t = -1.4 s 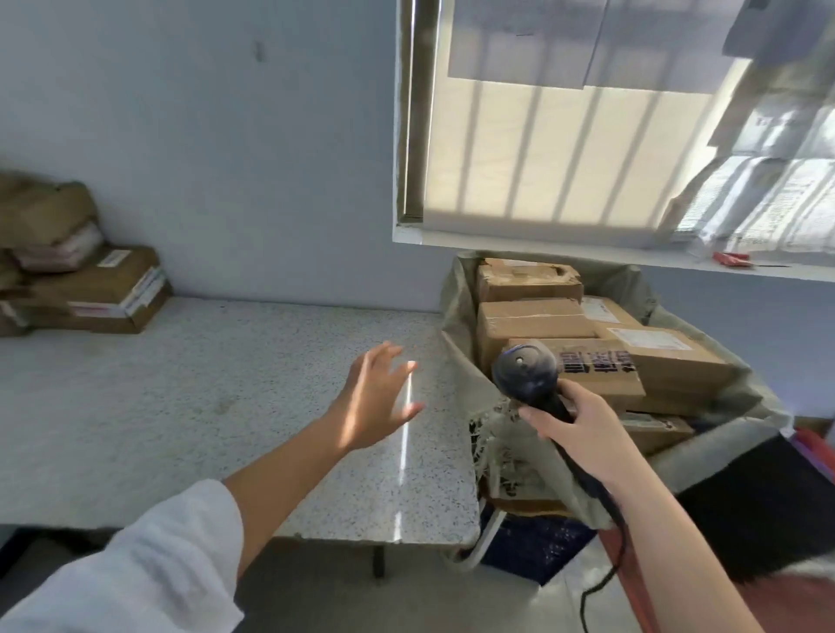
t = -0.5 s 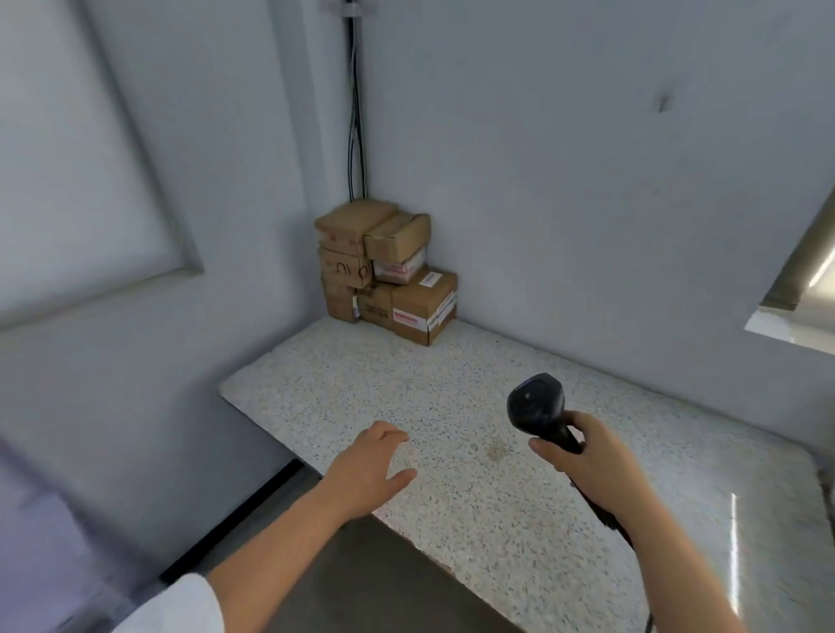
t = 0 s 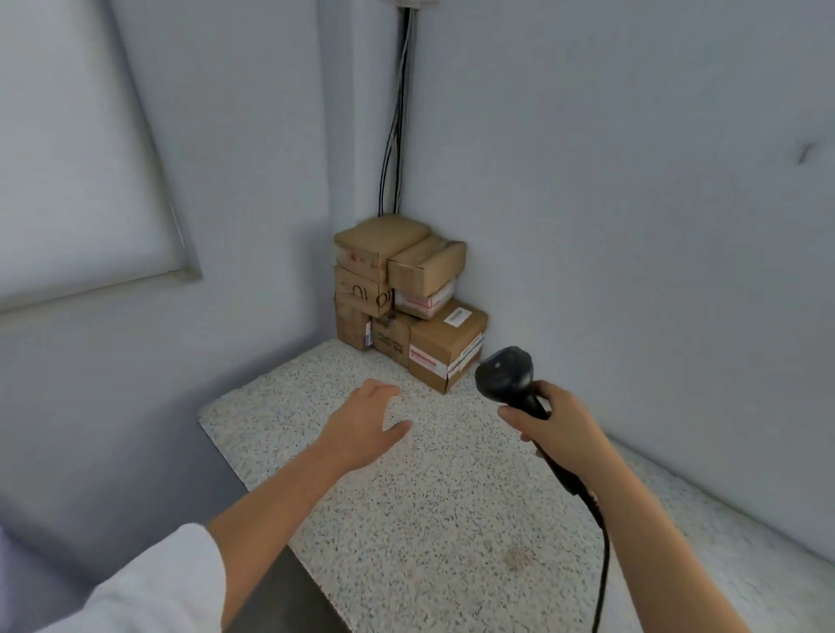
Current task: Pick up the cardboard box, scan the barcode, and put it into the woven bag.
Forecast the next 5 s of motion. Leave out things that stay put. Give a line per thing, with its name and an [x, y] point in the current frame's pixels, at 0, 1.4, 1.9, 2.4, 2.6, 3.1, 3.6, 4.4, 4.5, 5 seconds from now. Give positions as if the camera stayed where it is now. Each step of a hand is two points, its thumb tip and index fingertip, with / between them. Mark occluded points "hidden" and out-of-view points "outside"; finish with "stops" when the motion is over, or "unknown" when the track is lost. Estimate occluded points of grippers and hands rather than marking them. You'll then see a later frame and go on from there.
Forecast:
black handheld barcode scanner: [514, 389] [463, 287] [469, 340] [468, 451] [481, 469] [493, 481] [484, 477] [468, 467] [464, 469] [438, 481]
long brown cardboard box with white label: [428, 265] [427, 255] [435, 318] [428, 475] [426, 484] [436, 480] [423, 468] [422, 455] [424, 467] [429, 510]
left hand: [413, 416]/[401, 381] [430, 274]/[399, 252] [422, 339]/[394, 310] [408, 466]/[394, 471] [401, 466]/[395, 484] [418, 514]/[407, 451] [394, 461]/[401, 436] [394, 487]/[388, 426] [388, 495]/[398, 431] [398, 487]/[422, 449]
right hand: [494, 411]/[509, 396] [447, 299]/[460, 289] [449, 351]/[463, 347] [449, 467]/[463, 457] [458, 483]/[474, 478] [471, 496]/[484, 494] [463, 493]/[475, 491] [449, 482]/[460, 480] [445, 486]/[457, 478] [423, 498]/[430, 487]

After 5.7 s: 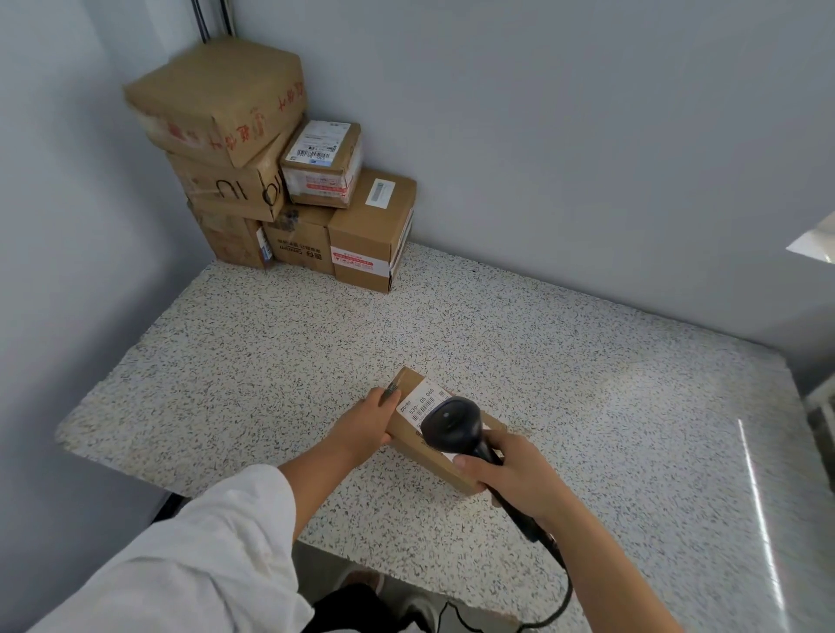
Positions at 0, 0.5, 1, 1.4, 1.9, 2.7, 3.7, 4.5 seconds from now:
black handheld barcode scanner: [463, 436] [509, 430] [654, 371] outside hidden hidden outside outside
long brown cardboard box with white label: [433, 437] [449, 433] [536, 357] [824, 368] outside outside outside outside
left hand: [393, 428]/[396, 378] [403, 451]/[436, 367] [502, 387]/[509, 299] [783, 408]/[803, 280] outside outside outside outside
right hand: [452, 460]/[459, 461] [494, 456]/[500, 444] [621, 402]/[631, 387] outside unknown

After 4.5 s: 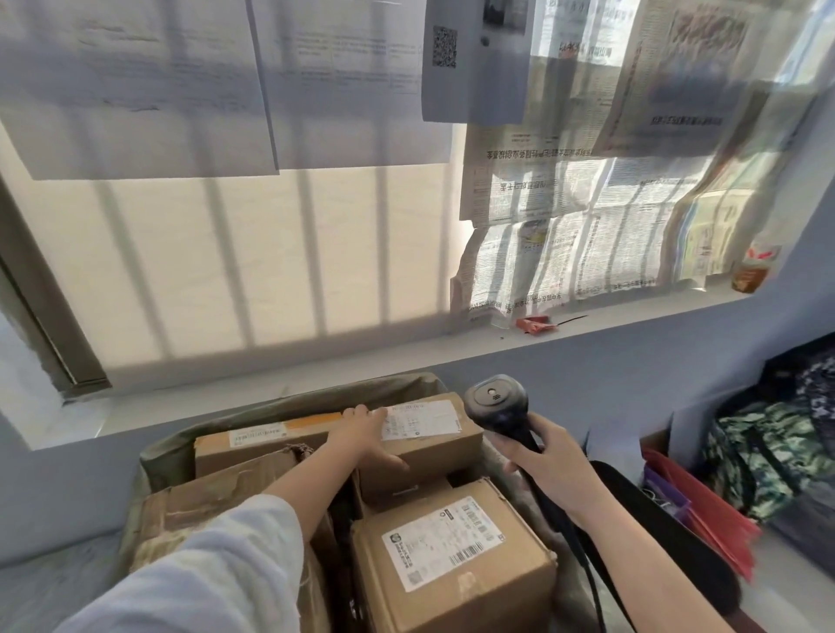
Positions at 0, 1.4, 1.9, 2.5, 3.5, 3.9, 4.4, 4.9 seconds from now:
black handheld barcode scanner: [505, 415] [395, 491] hidden hidden hidden outside outside outside
long brown cardboard box with white label: [417, 439] [364, 476] [364, 476] hidden hidden hidden hidden hidden
left hand: [407, 462]/[382, 408] [280, 521]/[283, 474] outside unknown
right hand: [493, 431]/[496, 413] [372, 537]/[384, 492] unknown

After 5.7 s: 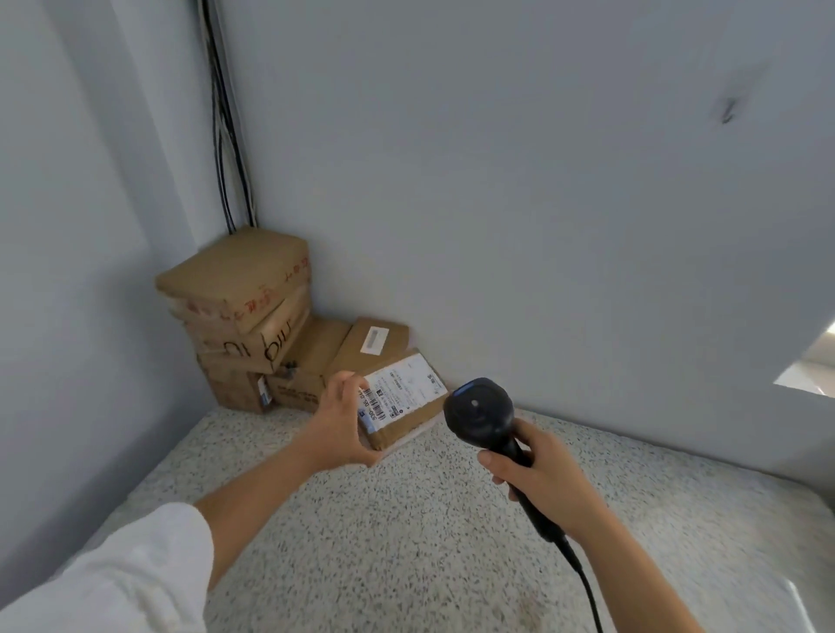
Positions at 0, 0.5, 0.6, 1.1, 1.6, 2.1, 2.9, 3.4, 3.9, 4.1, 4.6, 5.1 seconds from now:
black handheld barcode scanner: [489, 424] [540, 525] [545, 532] [523, 538] [492, 540] [491, 546] [487, 550] [510, 532] [520, 512] [520, 514] [677, 539] outside
small cardboard box with shipping label and white-pink tape: [399, 401] [456, 555] [456, 558] [453, 531] [448, 534] [451, 537] [447, 539] [453, 536] [462, 544] [462, 553] [558, 494] outside
left hand: [385, 456]/[369, 382] [427, 601]/[423, 524] [423, 594]/[422, 526] [441, 533]/[404, 494] [450, 546]/[406, 494] [453, 548]/[407, 496] [447, 553]/[405, 501] [441, 577]/[412, 481] [417, 566]/[457, 473] [423, 577]/[454, 482] [547, 527]/[539, 425] outside
right hand: [475, 455]/[480, 440] [530, 561]/[529, 541] [536, 569]/[537, 551] [515, 568]/[518, 558] [483, 568]/[492, 574] [479, 575]/[491, 582] [476, 581]/[486, 584] [496, 561]/[506, 559] [506, 542]/[513, 535] [507, 542]/[514, 535] [652, 574]/[660, 560] outside

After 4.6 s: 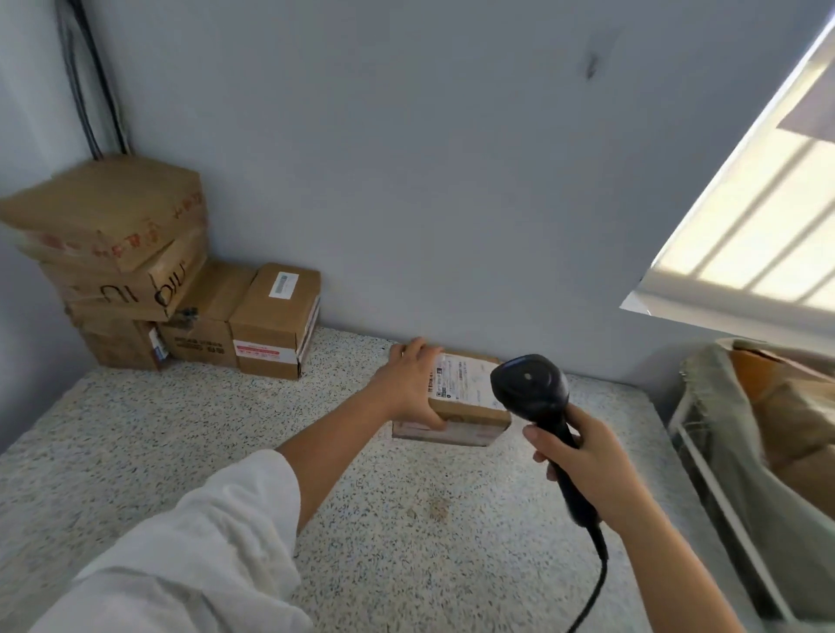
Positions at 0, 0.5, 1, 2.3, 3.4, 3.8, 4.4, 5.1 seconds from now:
black handheld barcode scanner: [539, 402] outside outside outside outside outside outside outside
small cardboard box with shipping label and white-pink tape: [457, 398] [776, 330] outside outside outside outside outside hidden
left hand: [448, 424]/[441, 344] [737, 368]/[745, 253] outside outside outside outside outside outside
right hand: [522, 431]/[527, 419] outside outside outside outside outside outside outside

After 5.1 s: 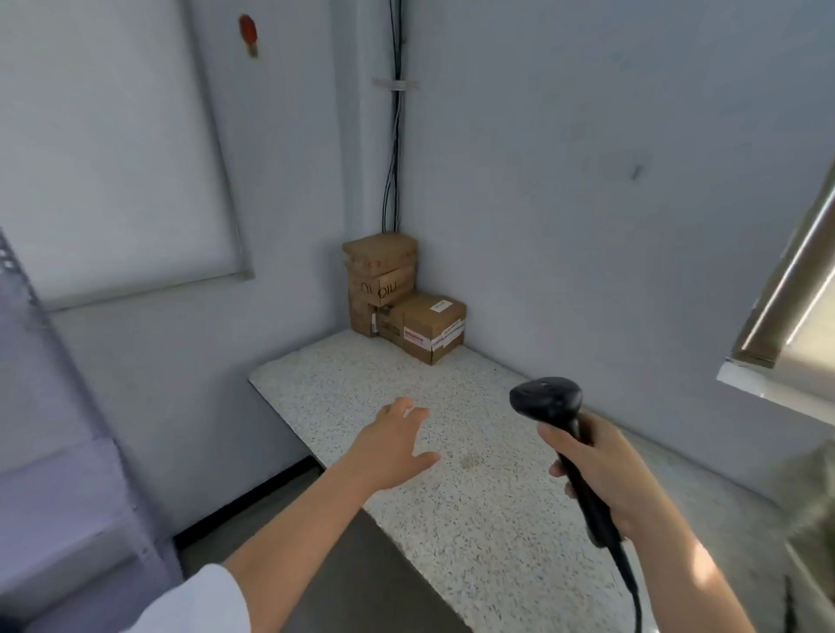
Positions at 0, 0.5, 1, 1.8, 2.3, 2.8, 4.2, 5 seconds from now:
black handheld barcode scanner: [555, 414] [475, 327] [446, 288] [439, 285] [447, 299] [447, 312] [460, 338] [455, 348]
brown cardboard box with barcode sticker and white-pink tape: [433, 326] [433, 326] [433, 326] [433, 326] [436, 323] [440, 342] [437, 380] [445, 388]
left hand: [442, 448]/[431, 401] [402, 373]/[396, 344] [411, 308]/[408, 306] [426, 324]/[424, 311] [439, 332]/[423, 308] [424, 355]/[422, 327] [403, 355]/[403, 345] [434, 393]/[428, 354]
right hand: [536, 426]/[538, 426] [461, 335]/[464, 337] [434, 295]/[438, 296] [429, 292]/[433, 291] [435, 308]/[439, 306] [433, 320]/[437, 320] [446, 347]/[451, 347] [441, 357]/[446, 357]

